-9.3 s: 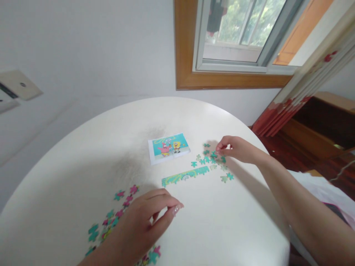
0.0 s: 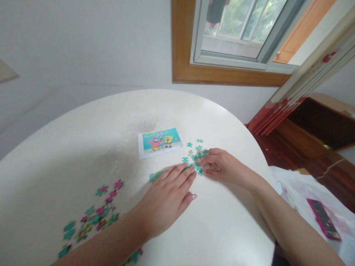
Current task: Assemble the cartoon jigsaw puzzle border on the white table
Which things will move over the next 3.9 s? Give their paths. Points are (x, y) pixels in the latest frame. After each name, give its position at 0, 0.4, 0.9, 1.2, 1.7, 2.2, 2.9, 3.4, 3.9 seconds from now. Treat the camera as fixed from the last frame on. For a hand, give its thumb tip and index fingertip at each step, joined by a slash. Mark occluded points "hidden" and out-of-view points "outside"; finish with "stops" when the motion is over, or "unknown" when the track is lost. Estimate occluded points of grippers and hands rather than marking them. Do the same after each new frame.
teal jigsaw piece: hidden hidden (206, 154) (206, 154) (205, 154) (206, 156) (209, 155) (200, 168) (199, 166)
left hand: (195, 195)/(197, 175) (195, 195)/(198, 176) (155, 172)/(166, 160) (155, 177)/(165, 168) (157, 179)/(166, 169) (157, 178)/(166, 171) stops
right hand: (206, 170)/(199, 168) (207, 162)/(201, 161) (221, 139)/(218, 140) (219, 147)/(214, 147) (209, 158)/(202, 154) (208, 159)/(205, 155) (212, 156)/(210, 156) (198, 168)/(200, 169) (199, 166)/(200, 169)

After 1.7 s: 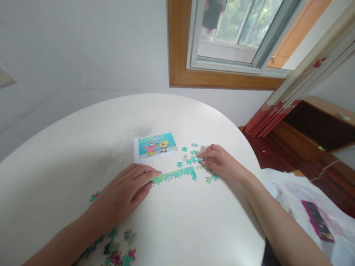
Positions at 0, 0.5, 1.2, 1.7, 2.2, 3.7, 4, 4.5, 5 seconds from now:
teal jigsaw piece: (200, 159) (201, 160) (204, 159) (194, 172) (193, 171) (189, 179) stops
left hand: (151, 185)/(160, 174) (151, 184)/(160, 176) (151, 183)/(161, 176) (152, 183)/(162, 176) (152, 184)/(163, 175) (189, 184)/(186, 180) (188, 184)/(185, 178) (185, 184)/(185, 181) (186, 182)/(185, 179)
right hand: (204, 162)/(197, 158) (202, 163)/(200, 160) (206, 161)/(205, 161) (193, 173)/(194, 174) (193, 171)/(194, 174) (203, 161)/(202, 163) (204, 163)/(201, 164) (201, 178)/(196, 177) (200, 178)/(194, 178)

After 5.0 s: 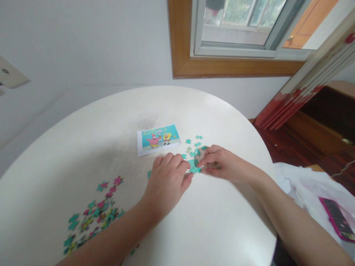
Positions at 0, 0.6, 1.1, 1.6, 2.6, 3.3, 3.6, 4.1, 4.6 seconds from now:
left hand: (189, 174)/(188, 171) (189, 173)/(190, 168) (185, 173)/(189, 171) (185, 173)/(189, 175) (189, 172)/(190, 160) (189, 172)/(190, 163) (189, 172)/(191, 162) (179, 169)/(184, 163) (182, 168)/(185, 164)
right hand: (203, 171)/(198, 170) (204, 171)/(197, 172) (203, 171)/(197, 174) (201, 170)/(197, 174) (202, 171)/(195, 161) stops

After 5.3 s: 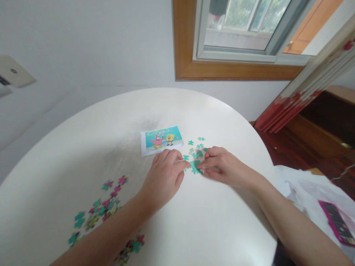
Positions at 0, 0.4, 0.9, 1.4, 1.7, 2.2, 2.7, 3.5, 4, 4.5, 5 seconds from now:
left hand: (180, 167)/(190, 167) (184, 171)/(193, 173) (154, 152)/(165, 149) (150, 171)/(158, 166) (159, 177)/(163, 168) (161, 180)/(163, 167) (161, 178)/(164, 168) (160, 176)/(163, 170) (159, 176)/(164, 170) (158, 176)/(164, 169) (153, 177)/(160, 172)
right hand: (205, 171)/(198, 171) (203, 172)/(197, 174) (222, 142)/(213, 140) (221, 143)/(213, 142) (220, 145)/(212, 144) (220, 145)/(212, 142) (220, 145)/(213, 142) (221, 143)/(216, 140) (219, 147)/(212, 144) (204, 169)/(198, 161) (203, 174)/(197, 162)

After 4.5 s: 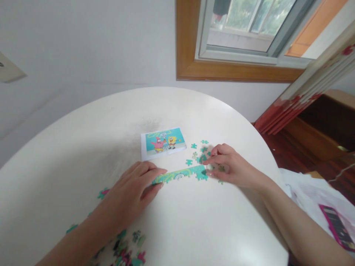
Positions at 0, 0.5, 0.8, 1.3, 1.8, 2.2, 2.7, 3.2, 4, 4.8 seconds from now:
right hand: (209, 175)/(203, 166) (208, 180)/(201, 167) (207, 183)/(200, 168) (207, 182)/(200, 169) (214, 161)/(208, 156) (231, 147)/(225, 147) (226, 154)/(221, 152) (226, 154)/(221, 154) (225, 154)/(224, 156) (224, 152)/(220, 153)

